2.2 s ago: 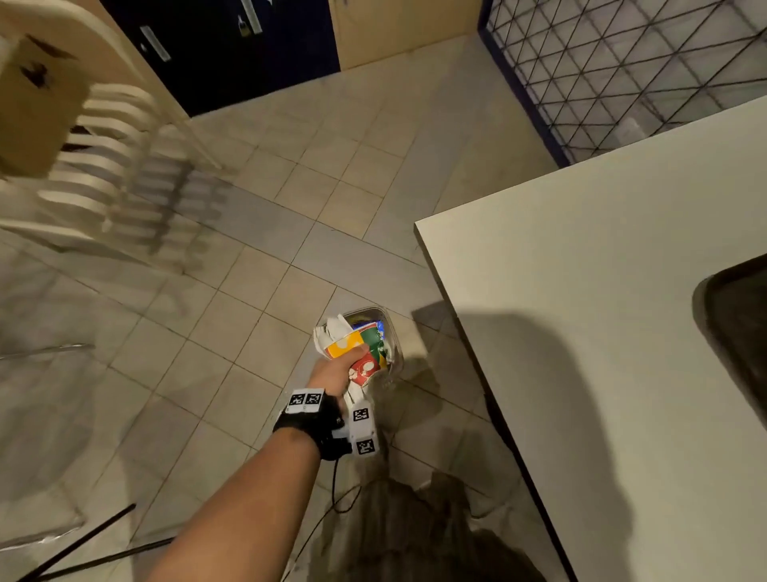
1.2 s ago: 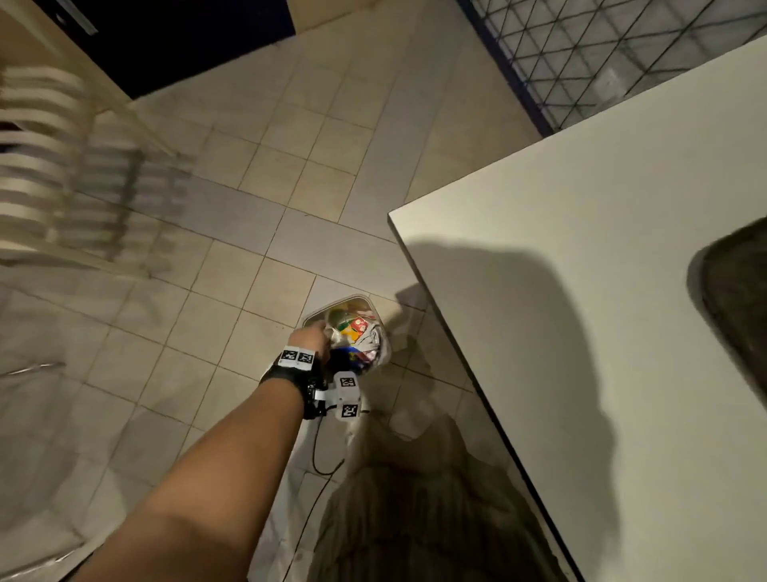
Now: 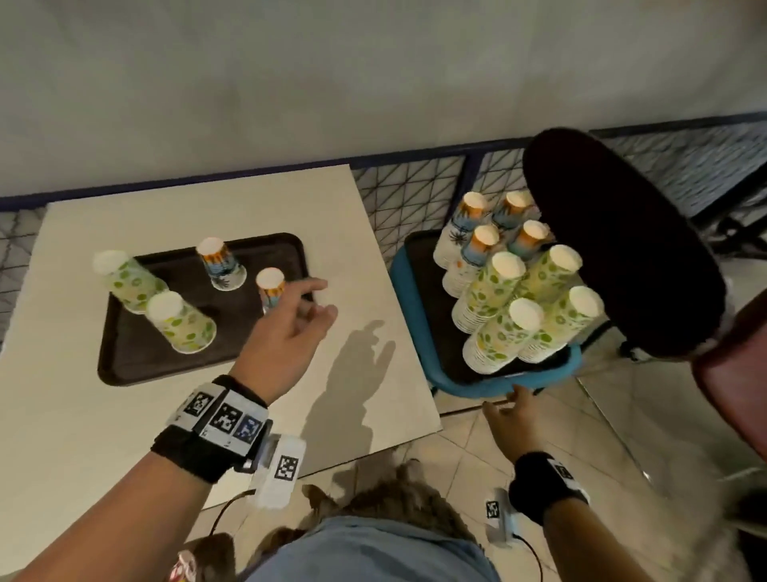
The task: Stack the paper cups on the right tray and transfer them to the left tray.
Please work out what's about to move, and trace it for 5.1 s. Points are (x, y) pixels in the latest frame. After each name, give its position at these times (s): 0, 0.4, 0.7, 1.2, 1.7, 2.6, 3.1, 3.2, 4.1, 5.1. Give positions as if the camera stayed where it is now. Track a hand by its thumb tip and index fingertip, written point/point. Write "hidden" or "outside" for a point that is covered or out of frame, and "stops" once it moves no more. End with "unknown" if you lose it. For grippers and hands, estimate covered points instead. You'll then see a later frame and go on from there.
stack of green citrus-print paper cups: (503, 336) (503, 336) (503, 340) (500, 334) (500, 329) (453, 291) (453, 292) (450, 291) (162, 315) (104, 231)
stack of green citrus-print paper cups: (561, 324) (561, 324) (561, 324) (561, 324) (561, 324) (557, 322) (553, 322) (562, 321) (312, 280) (154, 295)
left hand: (333, 307)/(330, 286) (534, 316)/(539, 285) (542, 328)/(544, 310) (531, 319)/(531, 302) (522, 348)/(494, 297) (498, 321)/(483, 289) (499, 320)/(485, 290) (495, 320)/(480, 291) (232, 324)/(202, 300) (111, 247)/(85, 234)
right hand: (479, 406)/(504, 391) (490, 364)/(523, 347) (484, 357)/(513, 339) (482, 357)/(513, 332) (488, 352)/(514, 319) (537, 336)/(571, 323) (530, 339)/(560, 318) (534, 338)/(566, 314) (306, 327)/(314, 266) (122, 326)/(151, 274)

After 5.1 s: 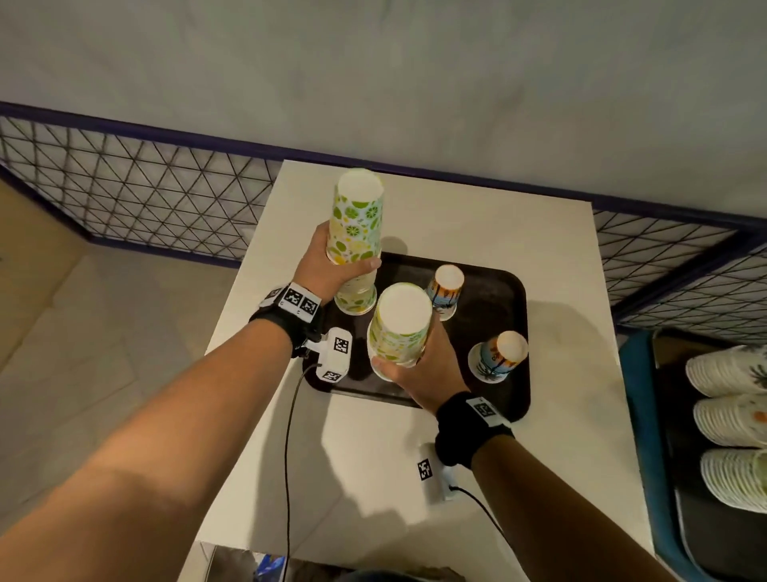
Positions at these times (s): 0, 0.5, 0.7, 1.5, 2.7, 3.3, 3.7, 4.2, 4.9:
stack of green citrus-print paper cups: (356, 228) (352, 264) stops
stack of green citrus-print paper cups: (399, 329) (389, 336) (388, 342) stops
stack of green citrus-print paper cups: (737, 479) (737, 479) (737, 479) (737, 479) (762, 467) (758, 445) (743, 438) (734, 435) (578, 380)
left hand: (379, 265)/(345, 231) (354, 285)/(325, 228) (340, 274)/(304, 220) outside outside outside outside outside outside/(673, 412)
right hand: (370, 361)/(405, 306) (367, 363)/(402, 320) (391, 383)/(427, 329) outside outside outside outside outside outside

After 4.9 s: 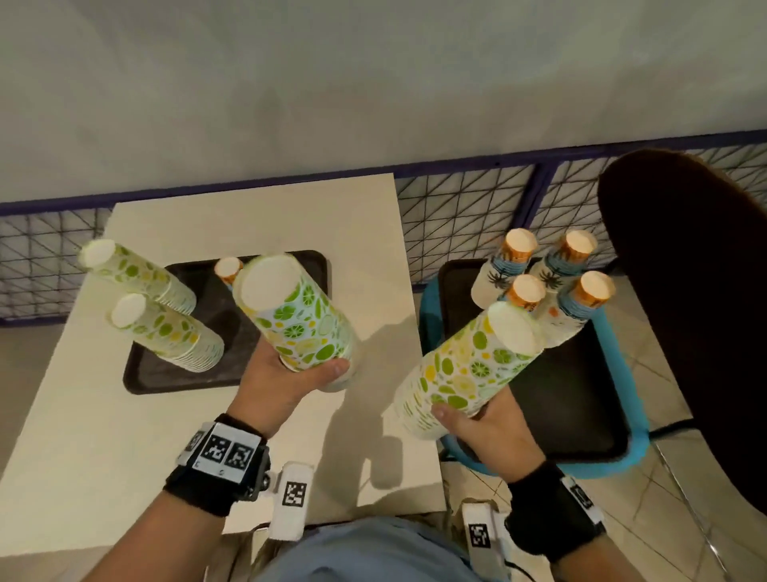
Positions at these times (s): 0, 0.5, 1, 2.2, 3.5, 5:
stack of green citrus-print paper cups: (297, 320) outside (66, 204) (122, 262) stops
stack of green citrus-print paper cups: (470, 368) (210, 256) (127, 270) (134, 315) stops
stack of palm-print paper cups: (523, 295) (523, 295) (523, 295) (523, 295) (502, 315) (485, 313)
left hand: (345, 371)/(320, 321) (20, 277)/(5, 243) (66, 234)/(52, 208) outside (522, 314)/(521, 281) (516, 343)/(501, 309)
right hand: (436, 412)/(451, 365) (158, 311)/(179, 267) (60, 309)/(109, 250) (217, 326)/(224, 302) (479, 336)/(509, 309) (542, 318)/(577, 296)

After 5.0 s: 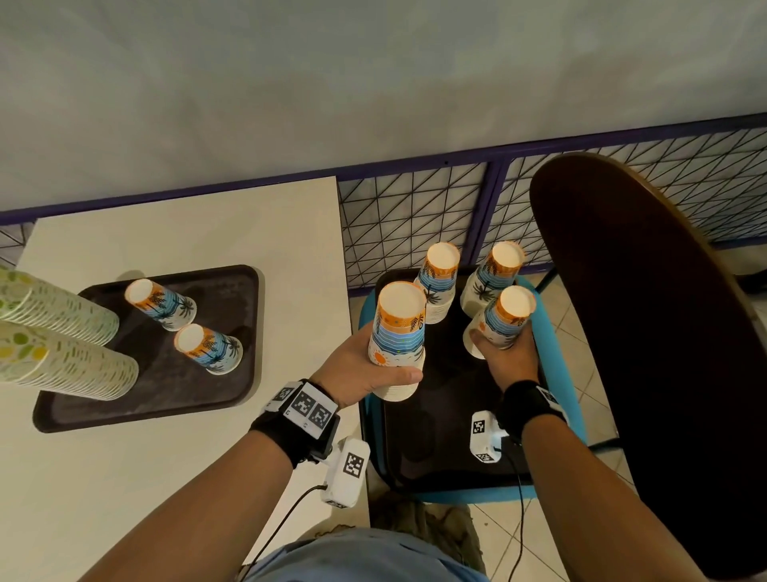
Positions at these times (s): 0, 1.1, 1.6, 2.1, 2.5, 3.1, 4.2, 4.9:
stack of palm-print paper cups: (397, 340) (101, 272) (94, 248) (134, 294) stops
stack of palm-print paper cups: (500, 322) (285, 320) (146, 304) (182, 332) stops
stack of palm-print paper cups: (436, 281) (436, 281) (436, 281) (436, 281) (436, 281) (436, 281) (419, 294) (412, 292)
left hand: (422, 376)/(415, 334) (144, 288)/(113, 263) (118, 261)/(84, 254) (155, 291)/(116, 273) (94, 271)/(34, 241) (307, 285)/(288, 222) (414, 289)/(426, 250) (425, 328)/(414, 281)
right hand: (473, 334)/(511, 308) (256, 360)/(267, 317) (131, 338)/(148, 279) (159, 367)/(185, 309) (166, 356)/(182, 305) (366, 345)/(380, 318) (399, 323)/(428, 291) (397, 337)/(417, 294)

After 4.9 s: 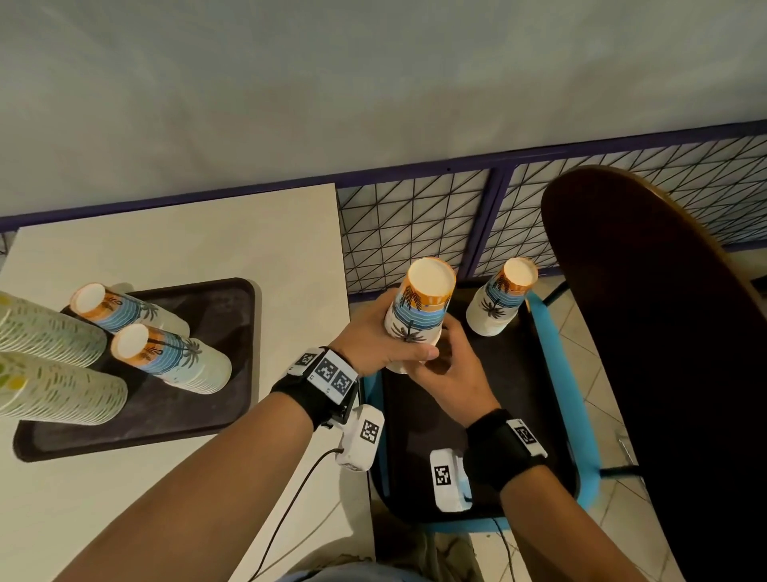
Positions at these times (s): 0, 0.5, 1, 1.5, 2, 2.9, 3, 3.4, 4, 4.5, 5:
stack of palm-print paper cups: (418, 312) (396, 311) (392, 309) (270, 304) outside (97, 294) (94, 295) (93, 313) (88, 331) (62, 343) (62, 343)
stack of palm-print paper cups: (501, 296) (502, 295) (479, 288) (448, 325) (128, 281) (118, 343) (118, 343) (132, 335) (137, 324) (115, 333) (115, 333)
left hand: (435, 355)/(421, 302) (420, 347)/(411, 302) (417, 345)/(406, 303) (309, 339)/(294, 300) outside (125, 313)/(77, 286) (115, 310)/(61, 279) (114, 322)/(88, 302) (103, 342)/(86, 313) (62, 406)/(13, 357) outside
right hand: (405, 363)/(426, 316) (478, 311)/(526, 291) (457, 315)/(494, 278) (418, 344)/(456, 305) (113, 329)/(140, 279) (117, 383)/(145, 312) (115, 382)/(145, 305) (134, 363)/(153, 304) (138, 351)/(168, 297) (150, 375)/(181, 317) outside

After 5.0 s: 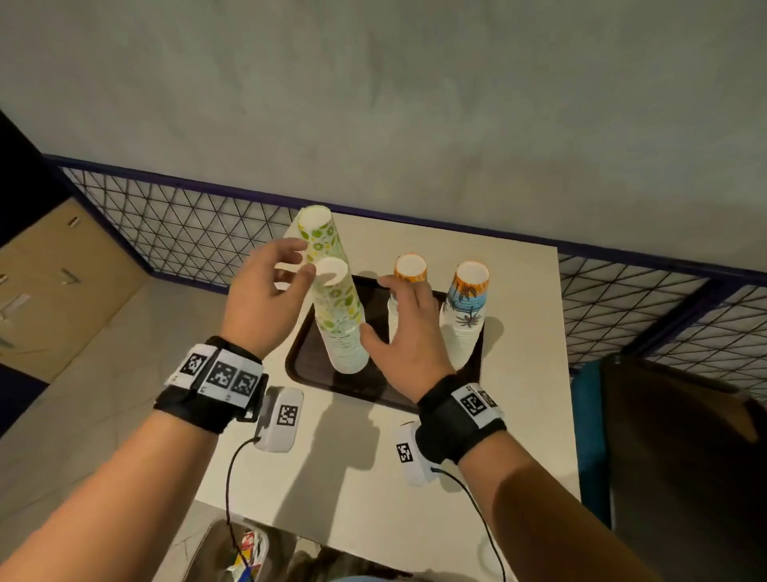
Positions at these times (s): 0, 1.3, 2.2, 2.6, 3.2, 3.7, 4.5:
stack of green citrus-print paper cups: (339, 313) (356, 264) (373, 225) stops
stack of palm-print paper cups: (409, 286) (409, 286) (409, 286) (406, 306) (431, 282) (431, 272) (431, 270)
stack of palm-print paper cups: (463, 312) (463, 312) (463, 312) (450, 312) (467, 284) (471, 276) (470, 275)
left hand: (309, 263)/(305, 242) (324, 238)/(331, 193) (348, 233)/(351, 176) (409, 294)/(439, 245) (429, 260)/(449, 231) (424, 254)/(448, 222) (424, 253)/(454, 216)
right hand: (362, 325)/(380, 279) (360, 241)/(355, 209) (396, 215)/(411, 183) (445, 304)/(453, 255) (470, 271)/(467, 230) (470, 264)/(472, 223) (469, 261)/(475, 214)

